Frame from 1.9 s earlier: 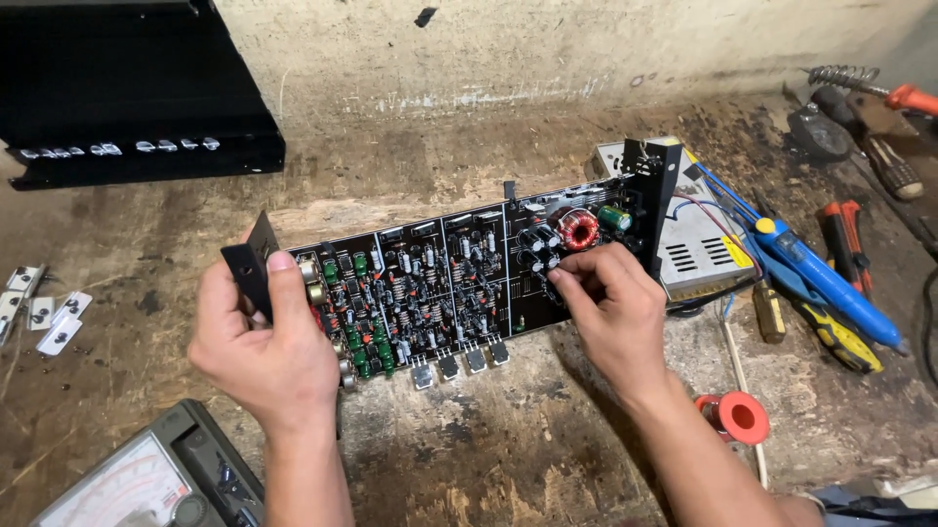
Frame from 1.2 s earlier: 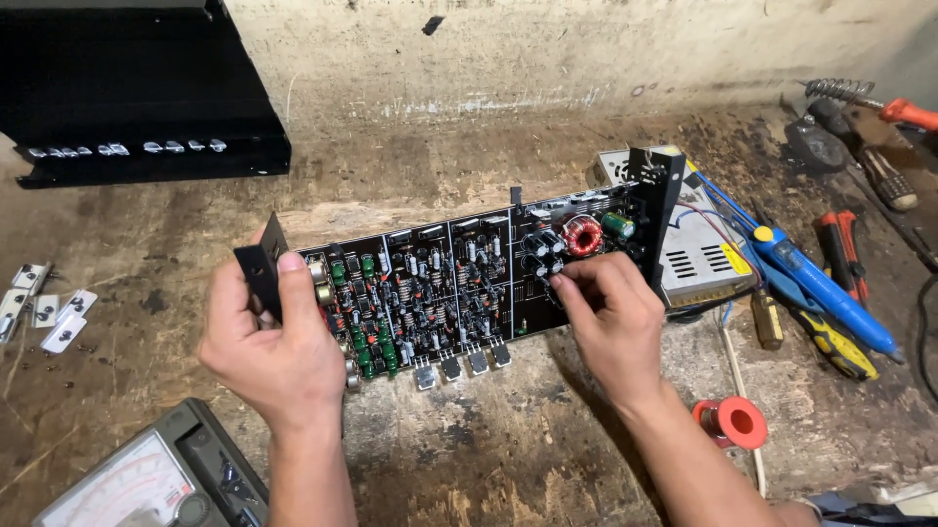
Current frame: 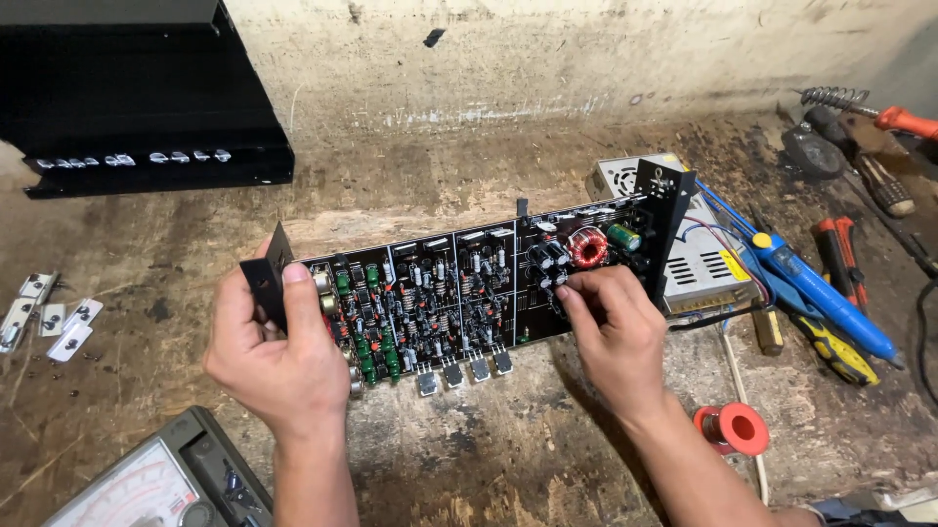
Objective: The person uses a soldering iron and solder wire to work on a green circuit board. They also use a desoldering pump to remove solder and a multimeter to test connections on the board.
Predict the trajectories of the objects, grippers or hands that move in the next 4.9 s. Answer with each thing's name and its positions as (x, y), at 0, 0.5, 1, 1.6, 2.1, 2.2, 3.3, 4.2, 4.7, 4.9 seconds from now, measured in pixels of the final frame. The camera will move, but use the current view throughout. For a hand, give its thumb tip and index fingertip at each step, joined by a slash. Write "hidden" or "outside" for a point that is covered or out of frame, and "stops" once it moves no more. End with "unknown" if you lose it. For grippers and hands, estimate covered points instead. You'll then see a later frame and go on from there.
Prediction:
left hand: (291, 268)/(290, 277) (292, 267)/(288, 272) (292, 267)/(294, 280) (293, 266)/(295, 284) (294, 267)/(295, 285) (294, 268)/(292, 285) (293, 265)/(289, 283) (294, 265)/(293, 297) stops
right hand: (562, 290)/(571, 285) (563, 294)/(569, 288) (564, 291)/(572, 285) (567, 289)/(574, 282) (563, 287)/(573, 288) (563, 288)/(572, 287) (566, 280)/(673, 217) stops

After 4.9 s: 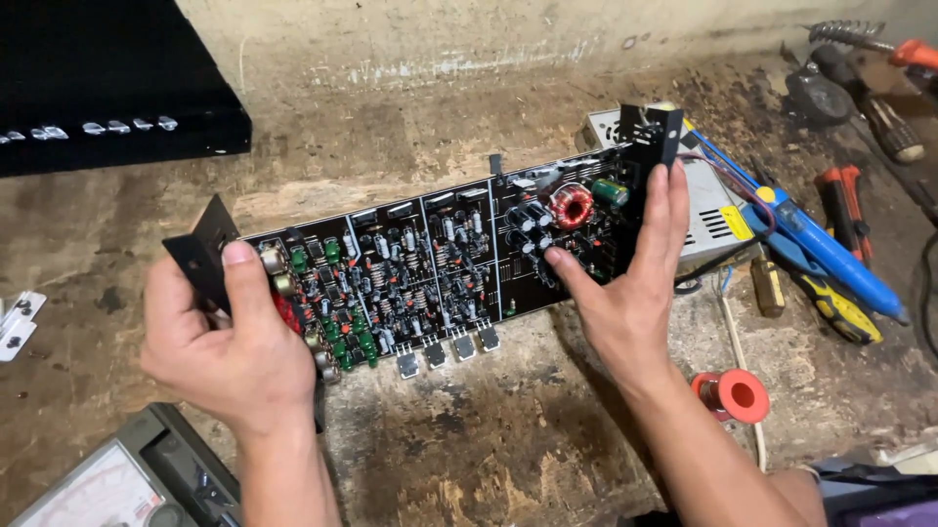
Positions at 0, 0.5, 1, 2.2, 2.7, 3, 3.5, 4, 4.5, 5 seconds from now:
left hand: (231, 243)/(235, 276) (231, 243)/(236, 272) (229, 245)/(237, 275) (229, 238)/(227, 245) (272, 275)/(244, 263) (420, 272)/(404, 238) (555, 320)/(552, 307) (540, 321)/(540, 323) (524, 314)/(538, 317) (531, 318)/(537, 334)
right hand: (553, 249)/(663, 171) (551, 245)/(647, 174) (554, 244)/(594, 226) (562, 252)/(565, 255) (616, 284)/(607, 280) (572, 312)/(570, 303) (560, 317)/(557, 311) (548, 314)/(547, 312) (554, 311)/(550, 311) (548, 324)/(544, 311)

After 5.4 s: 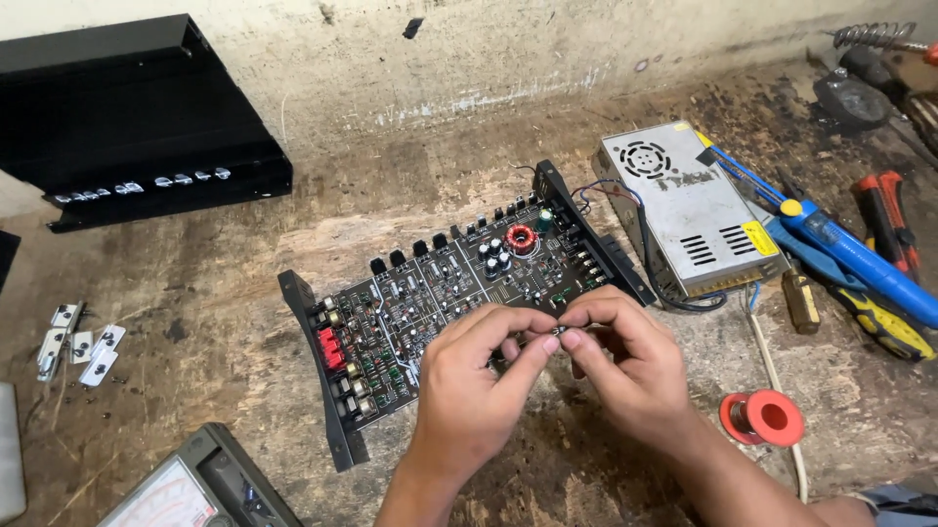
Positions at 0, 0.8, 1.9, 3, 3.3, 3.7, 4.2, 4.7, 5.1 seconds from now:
amplifier circuit board with black end plates: (456, 299) (456, 299) (463, 289) (477, 288) (479, 289) (479, 289) (478, 289) (477, 338) (496, 416)
left hand: (551, 343)/(554, 326) (546, 339)/(548, 332) (291, 291)/(279, 291) (289, 313)/(268, 302) (290, 315)/(269, 305) (288, 316)/(271, 301) (283, 307)/(272, 300) (255, 339)/(203, 337) (574, 514)/(581, 425)
right hand: (566, 334)/(565, 322) (563, 343)/(558, 338) (578, 279)/(581, 277) (581, 279)/(593, 282) (583, 278)/(591, 277) (578, 280)/(588, 279) (644, 292)/(652, 281) (752, 266)/(727, 243) (812, 419)/(798, 388)

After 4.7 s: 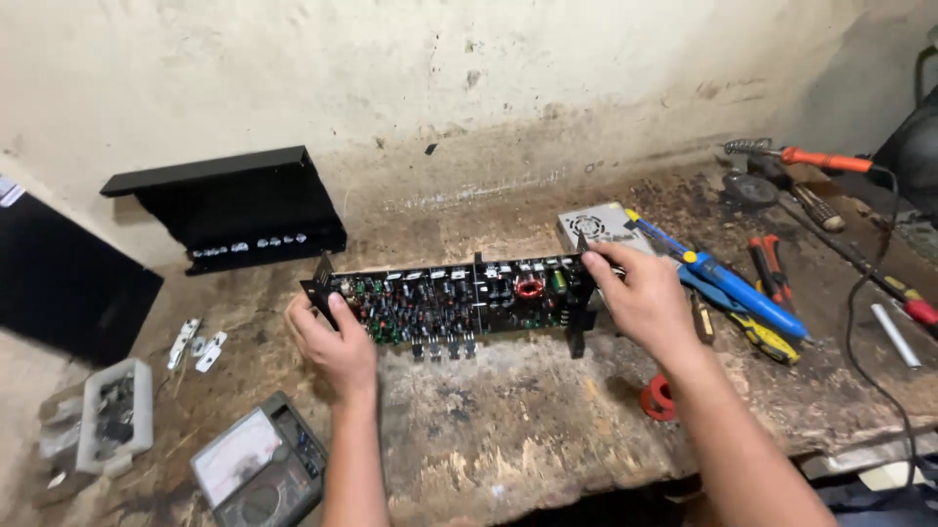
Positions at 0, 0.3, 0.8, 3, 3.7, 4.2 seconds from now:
amplifier circuit board with black end plates: (454, 303) (461, 336) (469, 362) (462, 420) stops
orange-handled soldering iron: (793, 155) (793, 155) (793, 155) (809, 367) (715, 462) (714, 459)
left hand: (334, 300)/(308, 297) (497, 381)/(516, 360) (465, 368)/(511, 368) (478, 455)/(537, 426) (487, 460)/(528, 439) (489, 462)/(522, 448)
right hand: (592, 256)/(587, 249) (612, 322)/(609, 311) (623, 366)/(620, 351) (809, 389)/(772, 364) (693, 441)/(680, 422) (692, 444)/(679, 420)

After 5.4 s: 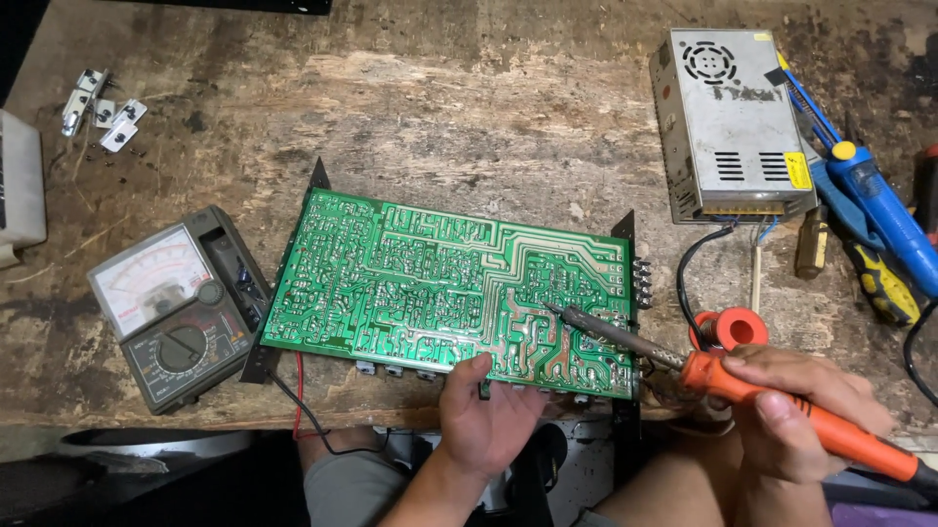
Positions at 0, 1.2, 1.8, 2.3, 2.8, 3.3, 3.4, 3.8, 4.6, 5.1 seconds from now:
amplifier circuit board with black end plates: (453, 294) (486, 251) (494, 252) (496, 243) stops
orange-handled soldering iron: (706, 373) (880, 263) (775, 272) (730, 279) (786, 268) (807, 279) (894, 295) (832, 322) (679, 323) (742, 244)
red spool of solder wire: (731, 332) (731, 332) (731, 332) (731, 332) (733, 328) (735, 323) (774, 331) (699, 395) (590, 342) (498, 169)
left hand: (488, 357)/(511, 364) (516, 296)/(527, 294) (510, 304)/(499, 311) (497, 304)/(507, 314) (610, 413)/(544, 332) (590, 406)/(572, 362) (640, 439)/(633, 390) (727, 439)/(732, 390) (635, 374)/(604, 327) (528, 206)/(506, 156)
right hand: (762, 397)/(754, 365) (830, 327)/(857, 277) (731, 361)/(763, 285) (664, 380)/(715, 304) (698, 356)/(768, 295) (751, 356)/(797, 300) (778, 375)/(866, 319) (763, 436)/(833, 367) (648, 372)/(679, 351) (762, 294)/(749, 260)

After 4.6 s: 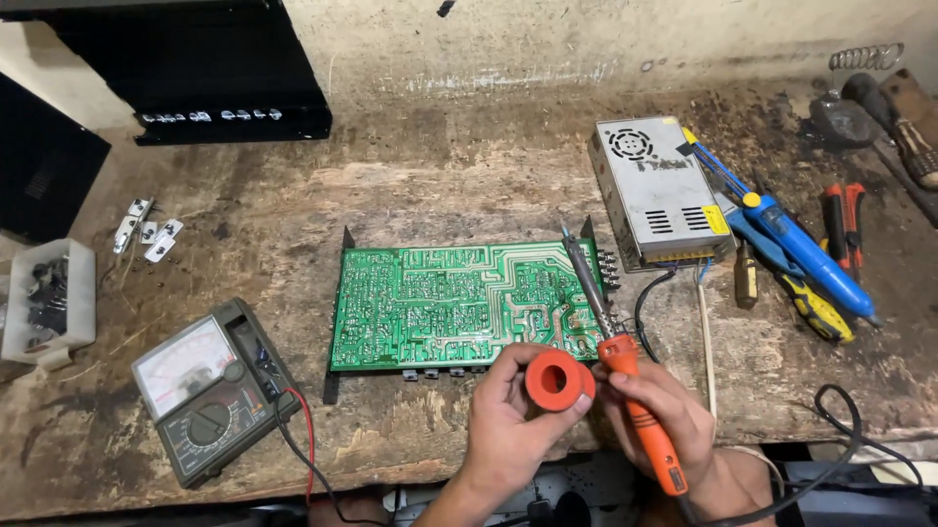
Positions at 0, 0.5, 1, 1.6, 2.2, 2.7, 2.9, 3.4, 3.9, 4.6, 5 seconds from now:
orange-handled soldering iron: (619, 354) (655, 285) (683, 252) (655, 263) (648, 265) (648, 265) (653, 265) (649, 265) (649, 266) (657, 269) (660, 273)
red spool of solder wire: (558, 382) (465, 244) (500, 266) (489, 259) (489, 261) (491, 262) (487, 255) (493, 262) (494, 262) (493, 261) (501, 272)
left hand: (589, 402)/(558, 364) (486, 273)/(465, 237) (514, 283)/(496, 264) (506, 277)/(486, 259) (505, 277)/(484, 261) (507, 279)/(488, 260) (505, 272)/(484, 254) (509, 280)/(490, 264) (509, 279)/(490, 263) (509, 279)/(490, 261) (516, 294)/(502, 272)
right hand: (602, 401)/(619, 377) (673, 323)/(665, 297) (720, 232)/(714, 247) (685, 237)/(681, 248) (676, 242)/(675, 248) (676, 243)/(673, 249) (683, 240)/(678, 250) (678, 242)/(675, 251) (678, 244)/(675, 249) (687, 243)/(685, 253) (689, 248)/(688, 255)

